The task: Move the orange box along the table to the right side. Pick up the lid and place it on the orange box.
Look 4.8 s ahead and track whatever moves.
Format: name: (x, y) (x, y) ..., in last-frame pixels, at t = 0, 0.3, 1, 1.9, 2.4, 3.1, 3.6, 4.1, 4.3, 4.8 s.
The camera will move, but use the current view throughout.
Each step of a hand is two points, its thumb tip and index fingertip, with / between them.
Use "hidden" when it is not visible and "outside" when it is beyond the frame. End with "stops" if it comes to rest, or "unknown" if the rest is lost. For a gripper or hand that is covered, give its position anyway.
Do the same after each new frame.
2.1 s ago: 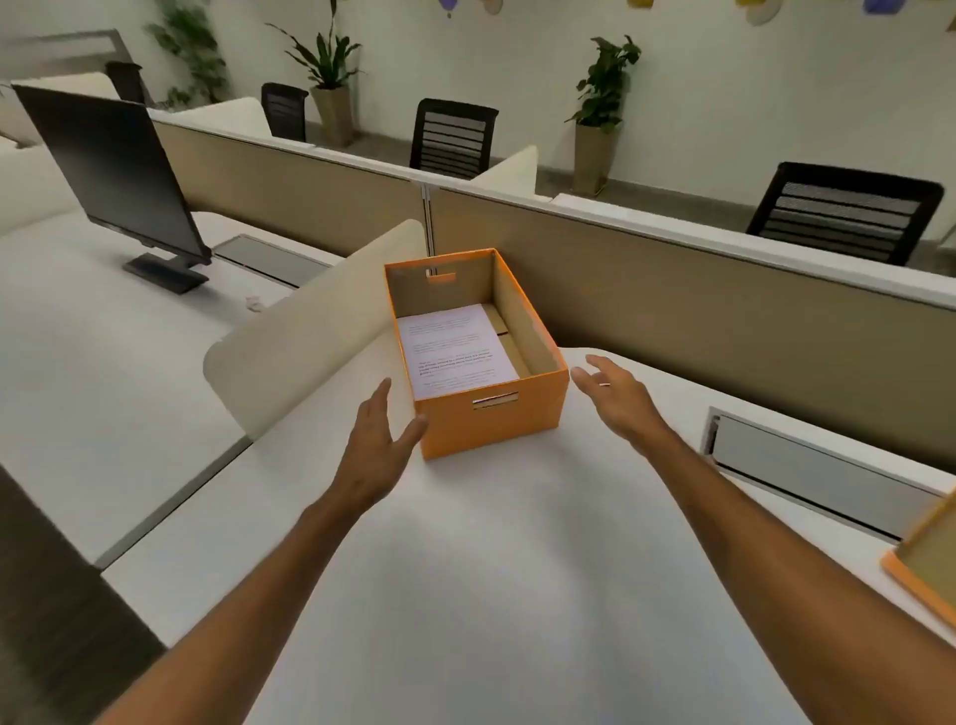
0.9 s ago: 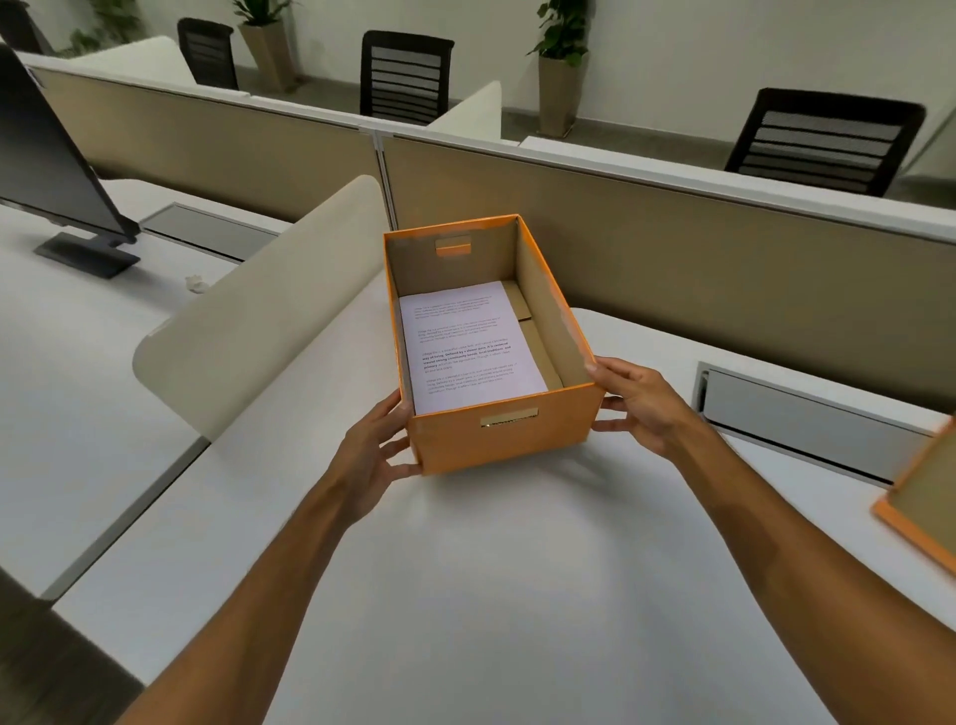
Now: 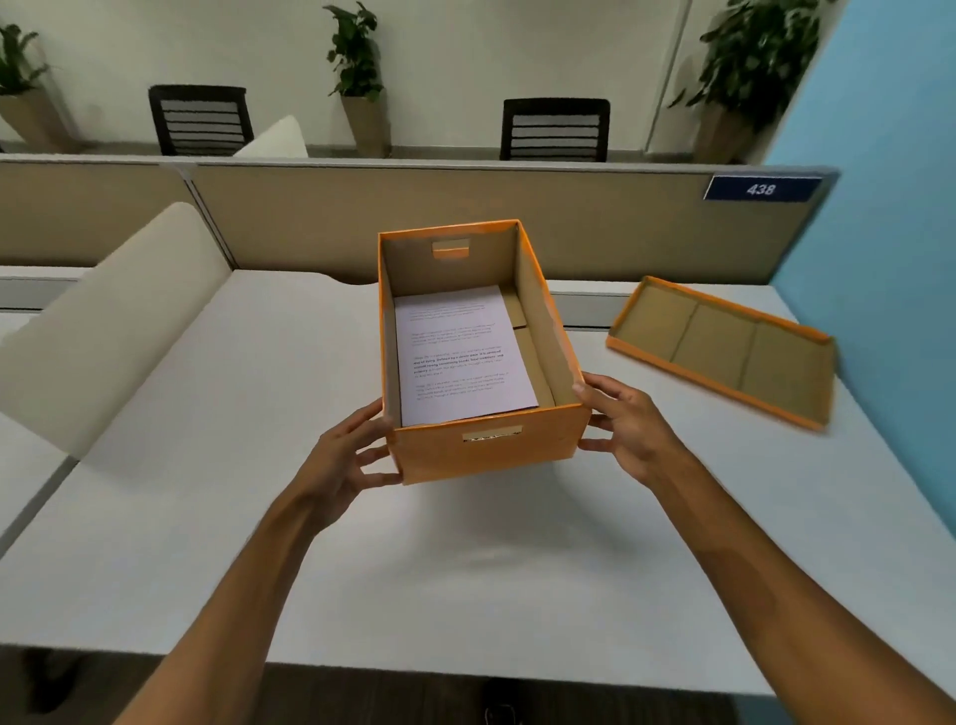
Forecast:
orange cardboard box: (478, 356) (516, 401) (537, 461) (475, 444) stops
orange box lid: (723, 350) (723, 350) (723, 350) (723, 350) (723, 350) (723, 350) (723, 350) (679, 361) (681, 354) (680, 315)
left hand: (394, 419)/(398, 400) (412, 472)/(420, 451) (437, 545)/(439, 515) (517, 531)/(478, 469) (743, 485)/(712, 430) (776, 398)/(735, 361) (725, 373)/(696, 379) (727, 379)/(727, 376) (726, 363)/(717, 362) (751, 313)/(729, 313)
right hand: (575, 385)/(570, 375) (621, 466)/(618, 449) (647, 557)/(643, 536) (697, 542)/(690, 532) (816, 502)/(806, 490) (884, 434)/(874, 427) (829, 407)/(841, 404) (826, 415)/(826, 402) (831, 400)/(833, 390) (821, 380)/(844, 356)

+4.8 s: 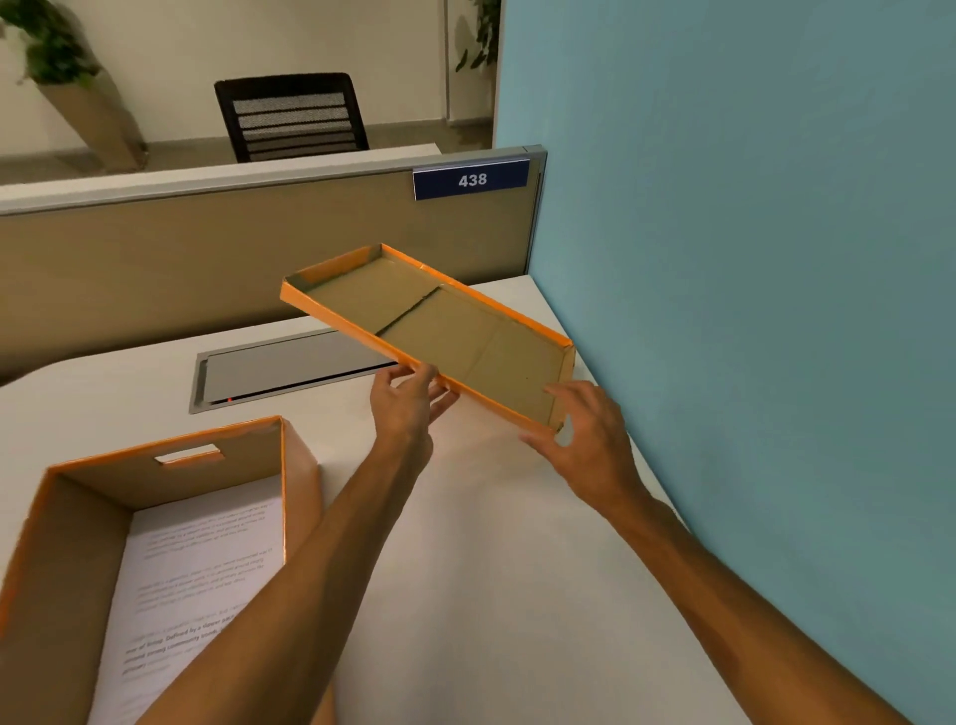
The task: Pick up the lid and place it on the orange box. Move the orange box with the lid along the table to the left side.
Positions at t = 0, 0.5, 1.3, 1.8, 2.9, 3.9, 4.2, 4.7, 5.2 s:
orange box lid: (438, 333) (387, 282) (339, 325) (160, 467) (167, 626) (191, 614) (211, 609) (229, 612) (236, 619)
left hand: (439, 364)/(423, 364) (444, 364)/(401, 358) (165, 609)/(173, 536) outside outside outside outside outside/(37, 507) (4, 507)/(42, 509)
right hand: (522, 434)/(547, 393) (520, 457)/(528, 431) (474, 603)/(486, 514) outside/(306, 623) outside/(298, 704) (246, 642)/(280, 573) (244, 516)/(272, 464) (251, 451)/(275, 414) (255, 453)/(276, 418)

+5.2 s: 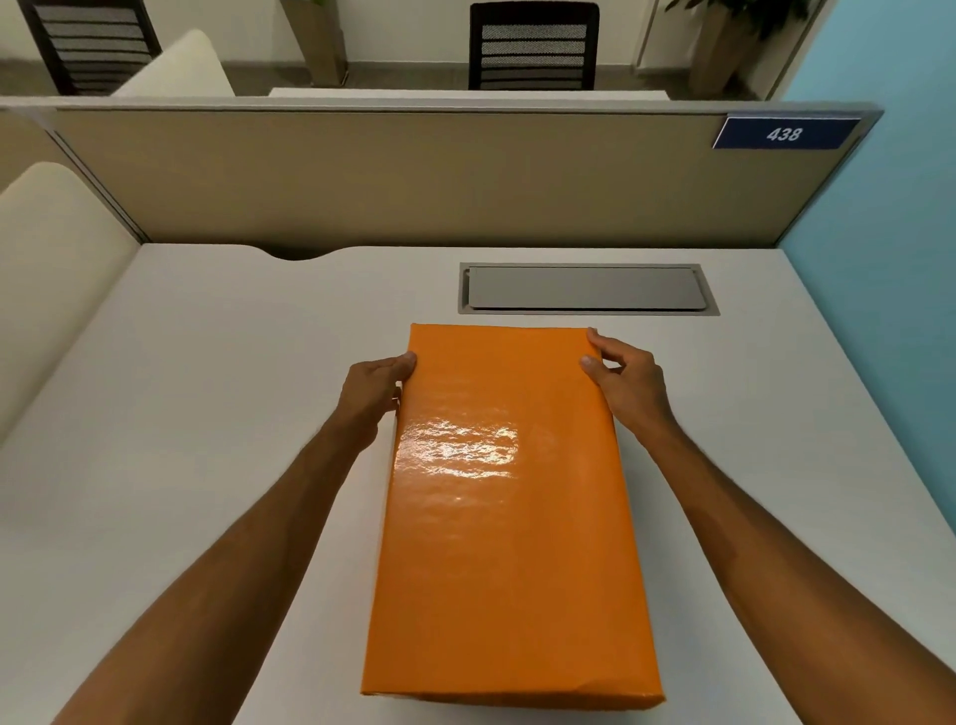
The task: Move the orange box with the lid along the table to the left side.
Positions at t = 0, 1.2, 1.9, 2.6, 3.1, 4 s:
orange cardboard box: (511, 707) (502, 700) (511, 722) (296, 636) (110, 508) (78, 400)
orange box lid: (508, 490) (508, 503) (492, 509) (303, 438) (152, 350) (115, 277)
left hand: (411, 349)/(410, 359) (391, 474)/(386, 452) (383, 516)/(370, 465) (171, 436)/(173, 402) (41, 345)/(57, 320) (24, 275)/(39, 260)
right hand: (585, 357)/(594, 331) (625, 491)/(622, 459) (606, 506)/(601, 458) (401, 423)/(419, 387) (234, 337)/(254, 318) (181, 268)/(204, 258)

